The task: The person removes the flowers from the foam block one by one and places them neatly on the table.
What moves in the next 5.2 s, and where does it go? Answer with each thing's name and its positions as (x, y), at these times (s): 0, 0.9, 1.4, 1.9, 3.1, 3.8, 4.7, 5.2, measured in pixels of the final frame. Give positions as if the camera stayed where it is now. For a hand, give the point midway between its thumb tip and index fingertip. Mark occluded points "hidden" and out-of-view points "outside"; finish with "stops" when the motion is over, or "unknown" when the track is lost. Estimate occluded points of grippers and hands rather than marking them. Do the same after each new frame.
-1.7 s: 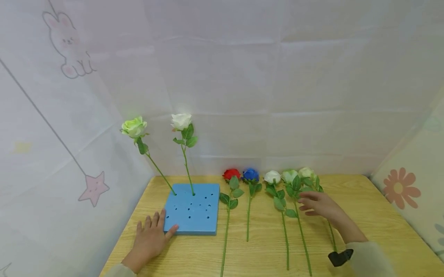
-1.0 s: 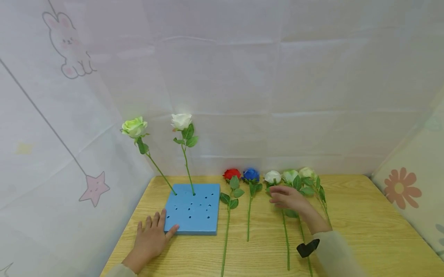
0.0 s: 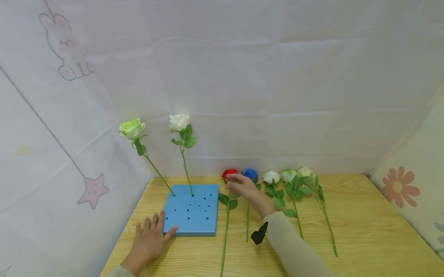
white rose with leafy stem: (182, 150) (182, 150) (182, 150) (182, 150) (186, 145) (187, 149) (196, 157) (208, 161)
right hand: (220, 180) (197, 173) (188, 174) (184, 172) (179, 175) (179, 179) (194, 190) (204, 195)

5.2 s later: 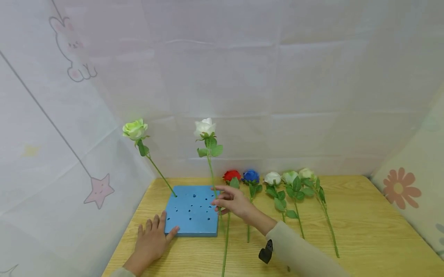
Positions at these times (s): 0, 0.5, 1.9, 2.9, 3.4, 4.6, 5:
white rose with leafy stem: (210, 162) (222, 168) (270, 177) (301, 183) (321, 182) (342, 190) (343, 193)
right hand: (206, 195) (219, 198) (269, 209) (299, 214) (318, 213) (341, 215) (342, 217)

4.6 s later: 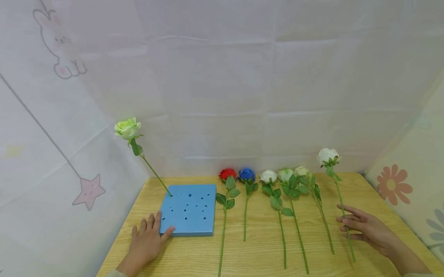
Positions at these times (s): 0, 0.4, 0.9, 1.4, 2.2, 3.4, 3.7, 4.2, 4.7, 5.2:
white rose with leafy stem: (337, 187) (338, 190) (334, 193) (331, 196) (325, 197) stops
right hand: (337, 212) (337, 214) (334, 217) (336, 218) (333, 217) (282, 192) (269, 189) (248, 185) (231, 183) (210, 180)

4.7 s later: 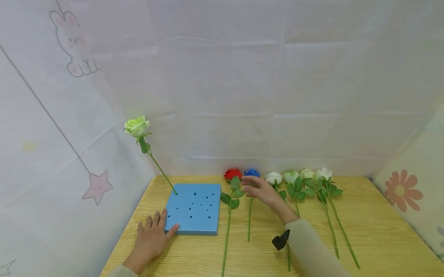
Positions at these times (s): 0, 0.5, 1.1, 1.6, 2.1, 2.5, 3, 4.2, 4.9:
light green rose with leafy stem: (151, 153) (151, 153) (151, 153) (151, 153) (151, 153) (151, 155) (150, 156) (174, 145) (189, 149)
right hand: (236, 183) (215, 179) (193, 176) (178, 175) (166, 177) (162, 178) (160, 182) (170, 174) (187, 180)

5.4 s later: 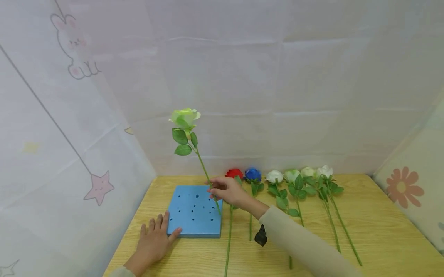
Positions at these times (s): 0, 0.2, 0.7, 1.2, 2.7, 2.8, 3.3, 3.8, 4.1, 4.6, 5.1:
light green rose with leafy stem: (198, 154) (207, 155) (234, 160) (256, 163) (334, 171) (338, 174) (349, 181) (352, 189) (358, 193) (362, 200) (364, 205)
right hand: (202, 187) (210, 188) (235, 191) (257, 196) (329, 203) (332, 204) (344, 208) (351, 212) (357, 216) (362, 220) (365, 224)

